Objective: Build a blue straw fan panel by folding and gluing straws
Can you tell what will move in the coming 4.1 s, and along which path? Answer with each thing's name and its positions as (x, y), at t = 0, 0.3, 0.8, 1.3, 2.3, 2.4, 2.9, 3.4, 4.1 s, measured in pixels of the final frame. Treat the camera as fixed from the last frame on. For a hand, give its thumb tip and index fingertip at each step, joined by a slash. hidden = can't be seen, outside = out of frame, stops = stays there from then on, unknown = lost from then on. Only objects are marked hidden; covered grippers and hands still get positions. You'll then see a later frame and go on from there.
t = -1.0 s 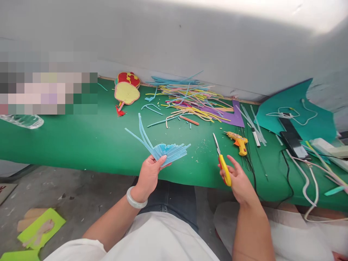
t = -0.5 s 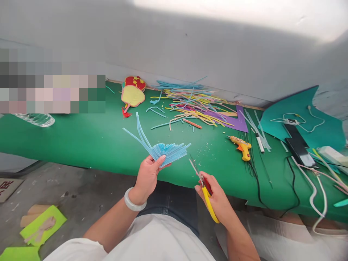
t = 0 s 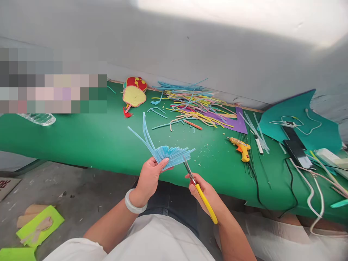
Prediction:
left hand: (170, 158)/(170, 155) (172, 159)/(171, 158) (173, 159)/(172, 159) (173, 159)/(173, 158) (173, 160)/(173, 159) (173, 160)/(173, 159) (172, 160)/(172, 159) (175, 164)/(171, 158) (175, 164)/(172, 159)

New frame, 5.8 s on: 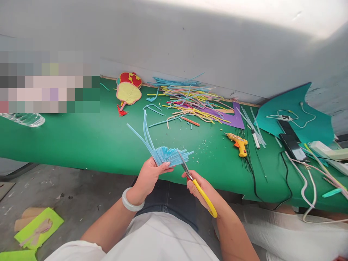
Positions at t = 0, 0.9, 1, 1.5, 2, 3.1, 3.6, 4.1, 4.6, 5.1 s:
blue straw fan panel: (167, 155) (165, 154) (166, 154) (167, 154) (168, 154) (167, 154) (159, 140) (167, 151) stops
yellow and red handled scissors: (195, 181) (210, 178) (212, 174) (224, 165) (223, 162) (223, 158) stops
left hand: (172, 162)/(170, 157) (169, 159)/(169, 155) (170, 159)/(170, 155) (171, 160)/(171, 155) (172, 160)/(171, 155) (171, 159)/(172, 155) (158, 148)/(158, 135) (174, 169)/(175, 154) (178, 175)/(176, 158) (166, 157)/(166, 150)
right hand: (186, 180)/(182, 179) (200, 174)/(200, 170) (204, 170)/(208, 166) (217, 163)/(225, 162) (218, 162)/(227, 157) (221, 161)/(230, 156) stops

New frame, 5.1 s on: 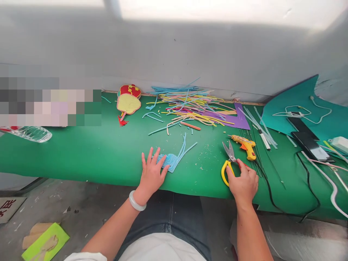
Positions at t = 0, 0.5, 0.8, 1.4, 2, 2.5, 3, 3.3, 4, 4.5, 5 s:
blue straw fan panel: (170, 161) (170, 161) (170, 161) (170, 161) (170, 161) (170, 161) (167, 160) (169, 162) (171, 171) (171, 180) (171, 180)
yellow and red handled scissors: (230, 162) (231, 162) (231, 162) (231, 161) (231, 161) (231, 162) (231, 161) (231, 162) (253, 196) (206, 221) (199, 230)
left hand: (167, 165)/(167, 157) (164, 166)/(163, 160) (163, 167)/(162, 161) (160, 167)/(161, 163) (157, 170)/(160, 165) (159, 172)/(159, 162) (181, 171)/(176, 157) (181, 174)/(179, 161) (175, 188)/(180, 178) (170, 193)/(175, 182) (165, 193)/(168, 185)
right hand: (229, 167)/(239, 160) (228, 167)/(239, 161) (228, 167)/(240, 161) (228, 167)/(240, 161) (228, 167)/(240, 161) (228, 167)/(240, 161) (229, 167)/(239, 160) (228, 167)/(238, 160) (239, 190)/(244, 178) (199, 218)/(193, 206) (193, 229)/(186, 222)

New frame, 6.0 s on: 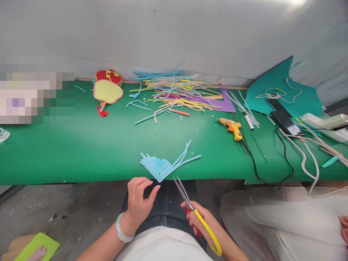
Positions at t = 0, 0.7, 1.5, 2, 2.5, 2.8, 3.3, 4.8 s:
blue straw fan panel: (159, 167) (158, 173) (158, 175) (165, 176) (169, 176) (171, 176) (169, 176) (154, 124)
yellow and red handled scissors: (194, 212) (195, 211) (197, 208) (196, 206) (197, 206) (197, 205) (197, 205) (190, 153)
left hand: (156, 184)/(154, 184) (164, 179)/(170, 187) (165, 183)/(168, 186) (167, 184)/(171, 186) (170, 185)/(173, 187) (171, 184)/(173, 187) (171, 185)/(173, 188) (164, 138)/(167, 139)
right hand: (188, 211)/(181, 207) (189, 211)/(182, 207) (190, 208)/(183, 206) (187, 207)/(183, 205) (188, 205)/(184, 205) (188, 205)/(184, 205) (188, 205)/(184, 204) (182, 150)/(179, 156)

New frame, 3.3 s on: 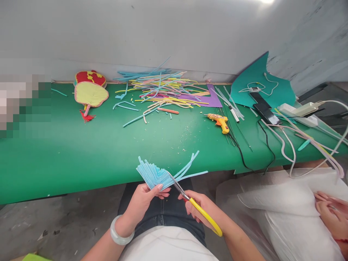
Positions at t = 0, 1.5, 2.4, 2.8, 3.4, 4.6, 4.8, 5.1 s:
blue straw fan panel: (158, 176) (147, 133) stops
yellow and red handled scissors: (191, 200) (181, 151) stops
left hand: (164, 185)/(167, 186) (154, 138)/(157, 139) (154, 140)/(159, 141) stops
right hand: (182, 202)/(179, 201) (171, 149)/(170, 154) stops

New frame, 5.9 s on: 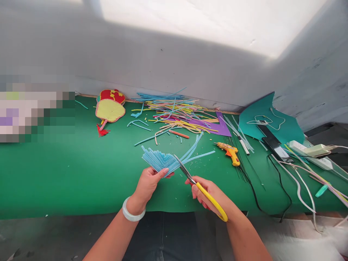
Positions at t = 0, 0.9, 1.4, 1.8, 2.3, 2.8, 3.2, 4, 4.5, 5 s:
yellow and red handled scissors: (197, 185) (196, 186) (196, 186) (196, 187) (195, 187) (194, 186) (194, 186) (195, 186) (213, 167) (216, 160)
left hand: (170, 168)/(170, 169) (171, 170)/(170, 172) (172, 171)/(170, 176) (172, 171)/(170, 178) (172, 171)/(170, 178) (172, 170)/(169, 177) (171, 170)/(168, 174) (170, 169)/(167, 171) (168, 165)/(166, 166) (169, 184)/(169, 185)
right hand: (190, 184)/(186, 186) (189, 185)/(186, 187) (189, 185)/(185, 186) (189, 186)/(186, 187) (185, 186)/(187, 190) (184, 185)/(188, 190) (184, 184)/(188, 191) (188, 184)/(186, 188) (208, 166)/(213, 163) (216, 162)/(219, 154)

